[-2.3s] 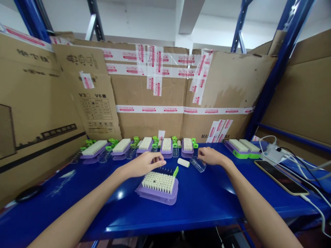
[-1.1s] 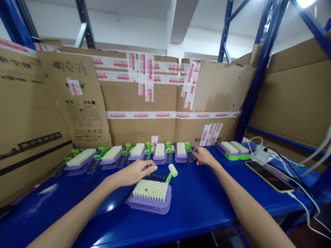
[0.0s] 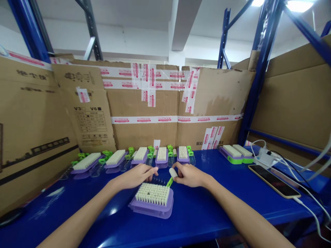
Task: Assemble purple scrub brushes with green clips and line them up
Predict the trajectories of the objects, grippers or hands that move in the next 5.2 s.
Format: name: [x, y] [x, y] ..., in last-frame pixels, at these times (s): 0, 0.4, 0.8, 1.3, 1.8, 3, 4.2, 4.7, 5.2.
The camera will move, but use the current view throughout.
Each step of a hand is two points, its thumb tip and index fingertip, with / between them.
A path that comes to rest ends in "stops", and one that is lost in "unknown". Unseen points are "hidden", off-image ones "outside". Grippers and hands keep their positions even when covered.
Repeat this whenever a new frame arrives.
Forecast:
small white roller: [173, 174] [175, 170] [201, 147] [195, 151] hidden [193, 152] stops
green clip with spring: [169, 183] [169, 183] [169, 183] [169, 183] [169, 183] [177, 188] [159, 172] [165, 167] [162, 171]
left hand: [159, 167]/[157, 177] [159, 168]/[157, 178] [159, 168]/[157, 177] [159, 169]/[158, 177] [159, 168]/[159, 176] [159, 167]/[156, 177] [154, 154]/[155, 154] [161, 172]/[165, 165] [160, 172]/[164, 158]
right hand: [175, 180]/[171, 169] [177, 178]/[172, 164] [199, 150]/[201, 143] [196, 154]/[195, 148] [198, 154]/[193, 149] [173, 184]/[174, 181] [168, 171]/[167, 167] [168, 169]/[168, 168] [166, 176]/[164, 178]

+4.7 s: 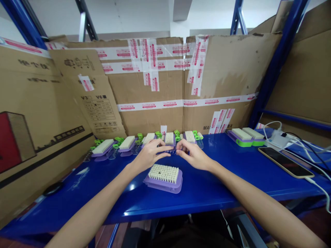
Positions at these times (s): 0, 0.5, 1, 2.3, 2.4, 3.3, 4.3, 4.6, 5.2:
green clip with spring: [173, 149] [170, 153] [180, 126] [196, 133] stops
purple scrub brush: [163, 178] [163, 178] [163, 178] [163, 178] [163, 178] [164, 177] [168, 170] stops
left hand: [169, 154]/[173, 148] [169, 155]/[172, 142] [166, 147]/[166, 135] [167, 149]/[169, 141] [167, 149]/[169, 142] [169, 153]/[165, 159] stops
right hand: [176, 151]/[176, 151] [175, 158]/[172, 159] [192, 137]/[191, 138] [198, 140]/[199, 138] [199, 140]/[198, 139] [167, 181]/[166, 168] [173, 162]/[172, 160] [170, 178]/[167, 162] [170, 182]/[165, 160]

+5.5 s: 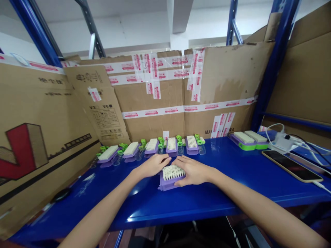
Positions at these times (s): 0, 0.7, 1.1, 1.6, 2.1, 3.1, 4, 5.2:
purple scrub brush: [173, 176] [179, 173] [181, 170] [182, 165] [192, 136] [218, 140] [212, 142] [211, 142]
left hand: [172, 158]/[168, 165] [171, 164]/[167, 170] [174, 162]/[168, 169] [173, 158]/[169, 165] [173, 155]/[174, 153] [175, 165]/[173, 167] stops
right hand: [175, 187]/[170, 166] [178, 184]/[178, 166] [177, 175]/[181, 164] [178, 172]/[183, 160] [189, 144]/[194, 128] [210, 136]/[221, 135] [209, 138]/[216, 136] [208, 141]/[215, 136]

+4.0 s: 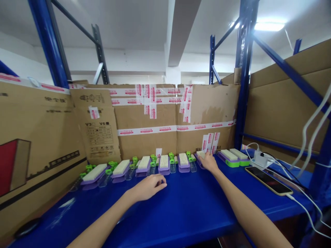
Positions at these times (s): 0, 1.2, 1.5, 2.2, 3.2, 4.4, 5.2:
purple and green scrub brush: [229, 158] [229, 158] [229, 158] [229, 158] [229, 158] [230, 157] [221, 160]
right hand: [199, 156]/[205, 154] [198, 158]/[205, 153] [198, 158]/[205, 155] [197, 158]/[206, 154] [212, 154]/[220, 152] [215, 156]/[223, 152] unknown

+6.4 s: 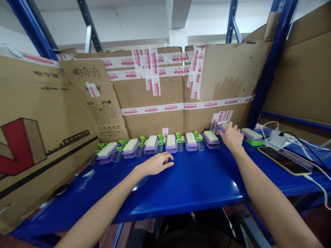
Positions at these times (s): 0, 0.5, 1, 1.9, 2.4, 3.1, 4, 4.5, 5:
purple and green scrub brush: [223, 129] [190, 139] [175, 154] [182, 153] [176, 153] [176, 154] [177, 149] [177, 153] [176, 153]
left hand: [174, 163]/[173, 161] [174, 160]/[173, 160] [177, 168]/[177, 161] [173, 150]/[176, 148] [168, 145]/[172, 143] [179, 166]/[175, 143] [169, 145]/[170, 144] [178, 158]/[173, 143] [178, 159]/[176, 145]
right hand: [219, 130]/[229, 125] [187, 146]/[188, 131] [174, 165]/[174, 144] [182, 148]/[183, 138] [181, 151]/[180, 135] [177, 153]/[178, 137] [183, 146]/[180, 135] [184, 143]/[180, 138] [181, 148]/[180, 140]

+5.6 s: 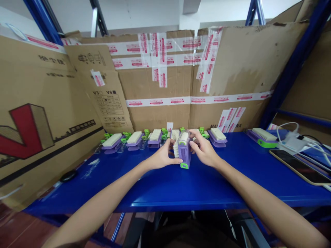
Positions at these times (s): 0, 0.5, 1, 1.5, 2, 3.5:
purple and green scrub brush: [183, 149] [180, 150] [178, 149] [177, 146] [178, 156] [179, 157]
left hand: [183, 162]/[178, 147] [183, 162]/[183, 142] [183, 165]/[184, 149] [177, 156]/[174, 139] [178, 166]/[178, 149] [180, 169]/[180, 151]
right hand: [189, 142]/[187, 131] [182, 153]/[184, 132] [181, 153]/[184, 131] [182, 152]/[185, 134] [182, 168]/[181, 151] [184, 171]/[183, 154]

